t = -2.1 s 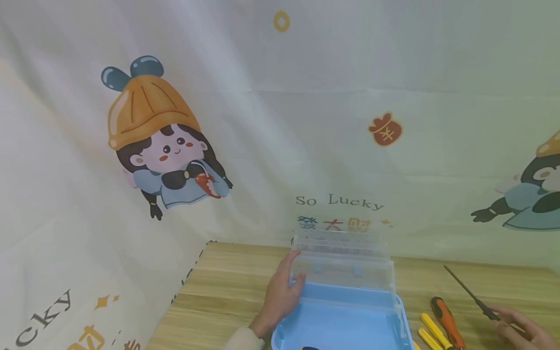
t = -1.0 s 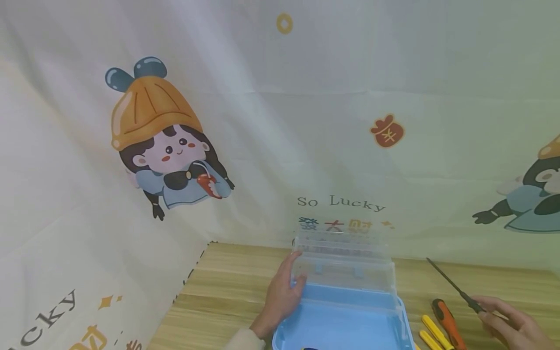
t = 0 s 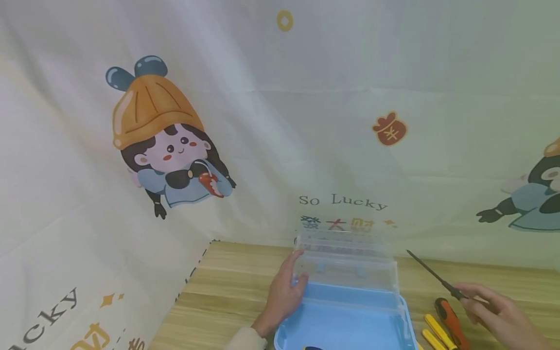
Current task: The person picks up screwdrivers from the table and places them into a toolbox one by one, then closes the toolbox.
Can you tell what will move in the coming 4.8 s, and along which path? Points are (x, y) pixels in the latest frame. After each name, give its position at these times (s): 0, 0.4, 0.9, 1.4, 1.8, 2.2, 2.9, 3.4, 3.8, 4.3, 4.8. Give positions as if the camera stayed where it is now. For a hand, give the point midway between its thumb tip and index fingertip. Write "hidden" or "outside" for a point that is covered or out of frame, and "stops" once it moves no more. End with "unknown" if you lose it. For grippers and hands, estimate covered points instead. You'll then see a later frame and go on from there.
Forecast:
screwdriver with black shaft and brown handle: (454, 292) (447, 292) (434, 289) (421, 285) (414, 286) (407, 287) (398, 292) (391, 295) (384, 299) (381, 303) (378, 312)
right hand: (434, 283) (428, 283) (417, 280) (407, 276) (400, 278) (394, 279) (385, 283) (378, 286) (372, 289) (370, 291) (367, 300)

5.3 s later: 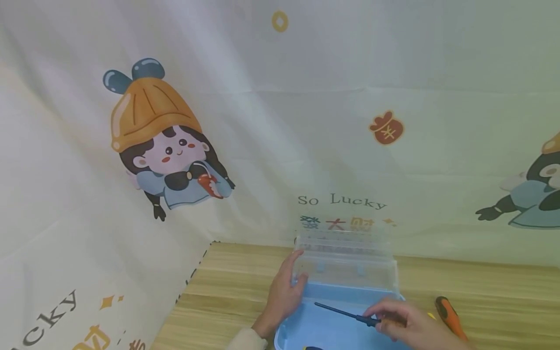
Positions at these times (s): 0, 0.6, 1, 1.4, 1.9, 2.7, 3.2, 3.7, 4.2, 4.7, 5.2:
screwdriver with black shaft and brown handle: (367, 321) (361, 325) (355, 329) (351, 334) (345, 338) (341, 341) (336, 339) (336, 338) (339, 340) stops
right hand: (359, 309) (353, 313) (349, 317) (344, 321) (339, 324) (333, 326) stops

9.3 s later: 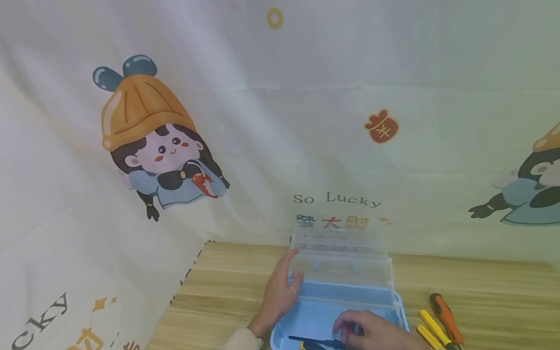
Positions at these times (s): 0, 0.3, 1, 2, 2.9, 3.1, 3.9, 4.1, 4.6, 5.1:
right hand: (328, 323) (329, 323) (341, 319) (366, 292) (401, 277) (409, 277) (423, 279) (425, 280) (428, 285) (427, 287)

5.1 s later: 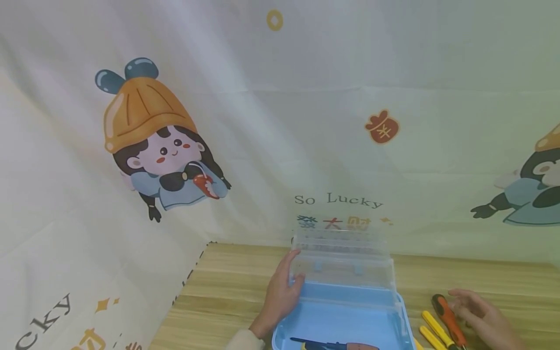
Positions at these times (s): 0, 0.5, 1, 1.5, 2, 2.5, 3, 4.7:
orange and black screwdriver: (450, 322) (450, 322) (450, 321) (450, 320) (452, 320) (454, 320) (455, 317) (459, 313)

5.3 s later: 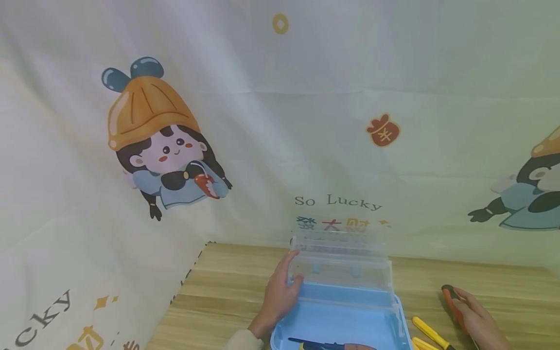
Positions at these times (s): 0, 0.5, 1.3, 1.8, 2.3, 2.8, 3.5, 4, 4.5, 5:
orange and black screwdriver: (457, 313) (459, 310) (462, 307) (460, 305) (454, 301) (447, 297) (438, 294) (428, 291) (419, 289) (410, 287)
right hand: (433, 281) (435, 279) (440, 275) (437, 273) (430, 268) (423, 265) (412, 263) (402, 261) (392, 259) (384, 257)

